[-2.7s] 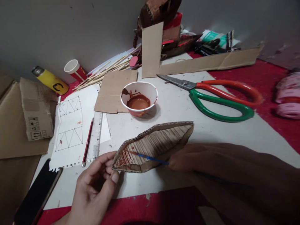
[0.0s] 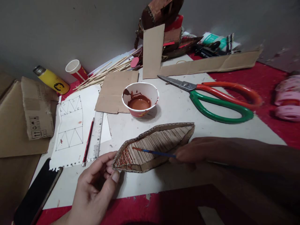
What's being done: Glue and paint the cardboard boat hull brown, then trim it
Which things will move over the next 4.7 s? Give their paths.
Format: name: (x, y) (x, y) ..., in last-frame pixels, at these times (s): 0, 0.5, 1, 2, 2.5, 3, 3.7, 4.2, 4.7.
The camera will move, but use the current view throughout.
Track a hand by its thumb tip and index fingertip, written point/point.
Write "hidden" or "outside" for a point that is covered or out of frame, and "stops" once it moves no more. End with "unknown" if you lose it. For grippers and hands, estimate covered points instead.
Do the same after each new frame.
thin blue paintbrush: (174, 156) (167, 157) (168, 160) (178, 170) (190, 133) (205, 83) (178, 63) (184, 80) (205, 109)
right hand: (202, 163)/(179, 154) (203, 179)/(177, 168) (194, 173)/(172, 166) (192, 168)/(180, 172) unknown

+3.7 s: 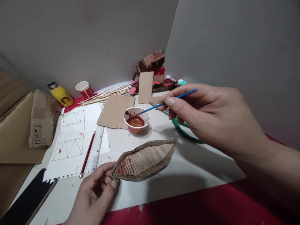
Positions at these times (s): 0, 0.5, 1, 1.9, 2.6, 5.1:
thin blue paintbrush: (163, 103) (168, 110) (180, 130) (165, 162) (166, 159) (169, 164)
right hand: (167, 99)/(164, 106) (181, 106)/(178, 108) (192, 123)/(191, 128) (170, 154)/(170, 162) (170, 158)/(165, 160) (181, 168)/(171, 168)

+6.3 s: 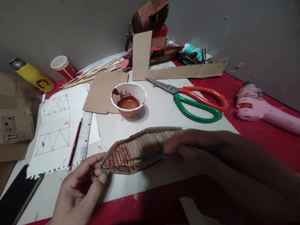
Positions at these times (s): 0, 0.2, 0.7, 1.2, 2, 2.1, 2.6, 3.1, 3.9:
thin blue paintbrush: (166, 154) (174, 146) (171, 149) (159, 163) (176, 163) (178, 160) (167, 159) (176, 173) (177, 162)
left hand: (107, 172)/(106, 156) (107, 173)/(106, 156) (106, 170)/(104, 155) (104, 162)/(105, 154) (116, 190)/(125, 174) (118, 188)/(126, 169) (120, 193)/(126, 171) (121, 195)/(128, 171) (118, 195)/(128, 172)
right hand: (181, 145)/(174, 159) (180, 140)/(170, 149) (181, 143)/(171, 152) (181, 170)/(164, 172) (208, 169)/(180, 170) (207, 169)/(181, 170) (203, 180)/(179, 178) (195, 174)/(180, 186) (200, 168)/(177, 169)

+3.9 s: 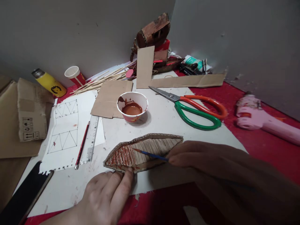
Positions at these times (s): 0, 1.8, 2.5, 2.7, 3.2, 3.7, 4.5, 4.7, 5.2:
cardboard boat hull: (142, 153) (135, 152) (141, 159) (140, 159) (141, 157) (141, 158) (142, 156) stops
thin blue paintbrush: (173, 162) (197, 143) (142, 100) (137, 103) (156, 85) (170, 93) (181, 152) (175, 152) (178, 157)
left hand: (122, 192)/(131, 172) (117, 190)/(126, 175) (121, 189)/(129, 178) (122, 187)/(130, 175) (122, 186)/(130, 173) (122, 186)/(131, 174) (123, 184)/(132, 171) (124, 185)/(132, 171) (125, 186)/(133, 171)

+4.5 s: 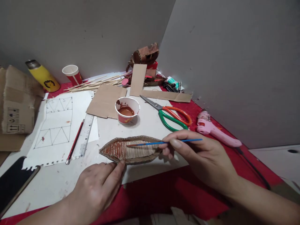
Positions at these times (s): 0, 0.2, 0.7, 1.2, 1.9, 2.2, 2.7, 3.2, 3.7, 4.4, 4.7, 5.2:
thin blue paintbrush: (163, 142) (159, 144) (161, 149) (163, 156) (161, 153) (167, 149) (163, 150) (159, 153) (167, 158) (165, 138) (163, 135) (159, 141)
left hand: (115, 175)/(124, 163) (116, 176)/(124, 163) (117, 176)/(125, 163) (118, 174)/(125, 162) (117, 175)/(124, 163) (118, 174)/(124, 163) (118, 174)/(124, 162) (117, 173)/(125, 162) (118, 174)/(125, 162) (110, 168)/(119, 159) (110, 166)/(116, 157) (113, 174)/(124, 161)
right hand: (170, 139)/(164, 144) (166, 143)/(160, 145) (167, 153)/(161, 151) (168, 155)/(162, 155) (168, 157)/(158, 154) (174, 151)/(165, 149) (168, 150)/(162, 150) (167, 158)/(159, 158) (172, 159)/(166, 164) (161, 134)/(160, 144) (161, 135)/(160, 142) (158, 139)/(156, 145)

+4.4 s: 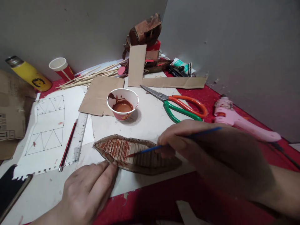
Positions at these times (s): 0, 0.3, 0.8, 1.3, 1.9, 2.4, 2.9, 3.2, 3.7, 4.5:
cardboard boat hull: (135, 155) (134, 159) (135, 157) (137, 155) (136, 161) (135, 161) (136, 162) (136, 162) (135, 161) (134, 160)
thin blue paintbrush: (171, 142) (168, 137) (163, 144) (159, 139) (158, 147) (154, 148) (169, 145) (174, 147) (165, 147) (152, 147)
left hand: (106, 176)/(115, 165) (106, 173)/(112, 162) (108, 184)/(121, 168) (112, 175)/(124, 161) (112, 172)/(122, 162) stops
right hand: (165, 137)/(163, 150) (165, 136)/(163, 147) (162, 142)/(159, 150) (158, 132)/(160, 149) (160, 146)/(152, 151) (160, 148)/(151, 151) (168, 146)/(158, 152) (178, 149)/(167, 157) unknown

